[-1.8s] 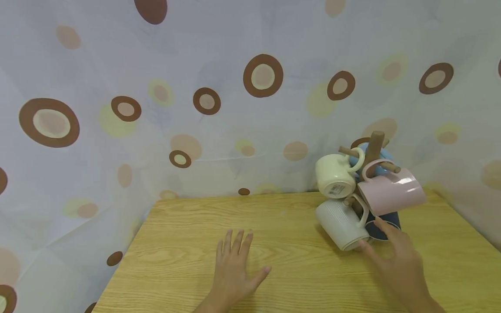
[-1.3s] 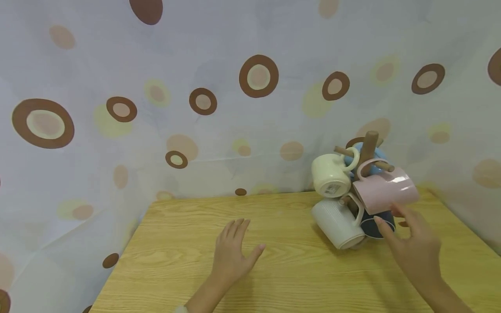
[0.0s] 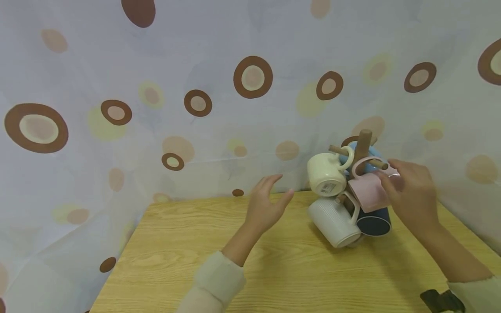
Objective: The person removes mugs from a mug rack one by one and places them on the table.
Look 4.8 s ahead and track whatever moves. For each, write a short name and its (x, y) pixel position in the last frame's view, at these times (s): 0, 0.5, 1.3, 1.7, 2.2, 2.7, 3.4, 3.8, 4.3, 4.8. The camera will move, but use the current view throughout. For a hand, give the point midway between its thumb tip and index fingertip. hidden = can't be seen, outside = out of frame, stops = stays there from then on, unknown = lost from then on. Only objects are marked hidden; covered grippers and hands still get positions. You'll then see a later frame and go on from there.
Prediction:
wooden mug rack with hanging mugs: (353, 190) (353, 190) (353, 190) (353, 190) (353, 190) (353, 190) (353, 191) (352, 190) (346, 189) (341, 188)
light blue mug: (360, 158) (360, 158) (360, 158) (360, 158) (360, 158) (360, 158) (360, 159) (360, 159) (347, 159) (340, 160)
left hand: (293, 181) (304, 166) (317, 158) (326, 149) (332, 147) (335, 148) (338, 149) (337, 149) (332, 153) (329, 158)

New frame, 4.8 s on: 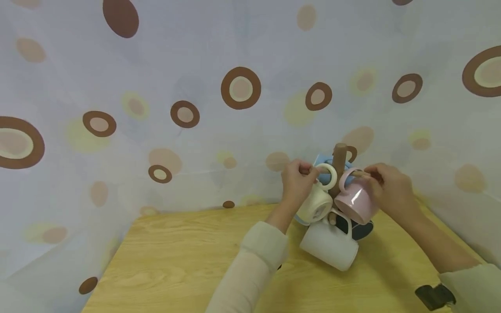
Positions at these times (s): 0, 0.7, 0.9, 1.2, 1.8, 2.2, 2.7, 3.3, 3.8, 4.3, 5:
wooden mug rack with hanging mugs: (332, 200) (332, 200) (331, 200) (328, 198) (320, 199) (305, 201) (284, 204) (271, 207) (267, 208) (263, 209) (259, 209)
pink mug: (357, 201) (357, 200) (356, 200) (353, 197) (343, 196) (328, 198) (306, 201) (293, 204) (288, 206) (280, 210) (272, 213)
light blue mug: (330, 170) (330, 170) (329, 170) (324, 170) (314, 171) (299, 173) (279, 175) (267, 177) (266, 177) (271, 177) (272, 175)
left hand: (319, 168) (323, 167) (323, 167) (321, 171) (310, 171) (295, 173) (275, 176) (261, 177) (256, 176) (250, 173) (247, 171)
right hand: (367, 174) (365, 177) (364, 176) (360, 173) (349, 173) (334, 174) (313, 178) (299, 181) (295, 183) (286, 189) (276, 191)

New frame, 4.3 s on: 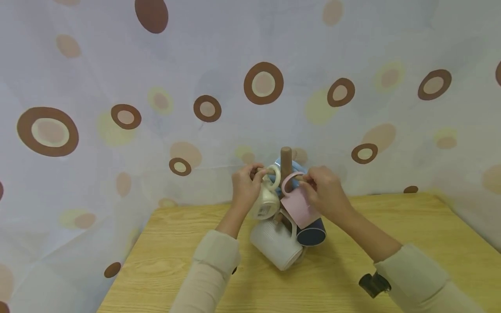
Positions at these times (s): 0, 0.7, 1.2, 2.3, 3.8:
pink mug: (302, 205) (294, 208) stops
light blue mug: (291, 173) (293, 171) (294, 170) (295, 171) (300, 177)
left hand: (271, 168) (268, 166) (267, 165) (264, 163) (298, 215)
right hand: (308, 185) (298, 187) (292, 188) (294, 185) (298, 155)

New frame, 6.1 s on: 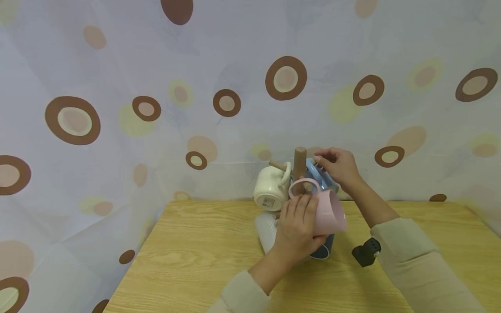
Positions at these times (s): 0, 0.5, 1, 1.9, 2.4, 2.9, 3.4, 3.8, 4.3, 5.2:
pink mug: (319, 213) (323, 229) (319, 242) (305, 244) (300, 239) (301, 244) (307, 253) (307, 259) (294, 260) (274, 260)
left hand: (325, 213) (326, 227) (318, 239) (304, 243) (302, 239) (301, 243) (307, 251) (305, 253) (291, 246) (276, 236)
right hand: (319, 156) (319, 157) (319, 156) (319, 155) (326, 157) (320, 202) (298, 213) (301, 218) (307, 227) (314, 248)

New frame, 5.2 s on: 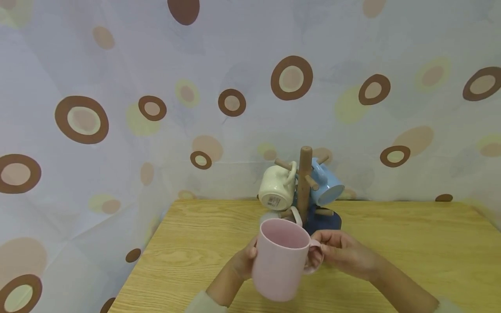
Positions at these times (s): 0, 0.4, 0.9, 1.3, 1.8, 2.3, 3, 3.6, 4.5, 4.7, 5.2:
pink mug: (281, 259) (277, 257) (290, 249) (318, 245) (351, 243) (376, 244) (387, 247) (383, 247) stops
left hand: (283, 235) (277, 237) (281, 222) (287, 202) (311, 181) (320, 180) stops
right hand: (321, 248) (318, 252) (326, 259) (348, 260) (378, 262) (399, 263) (404, 263) (398, 259) (396, 257) (395, 257) (390, 258)

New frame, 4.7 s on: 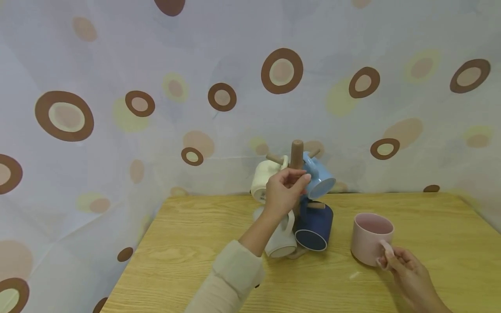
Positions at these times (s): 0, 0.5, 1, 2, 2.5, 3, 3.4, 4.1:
right hand: (385, 248) (380, 249) (382, 256) (383, 263) (383, 261) (394, 219) (353, 174) (325, 165)

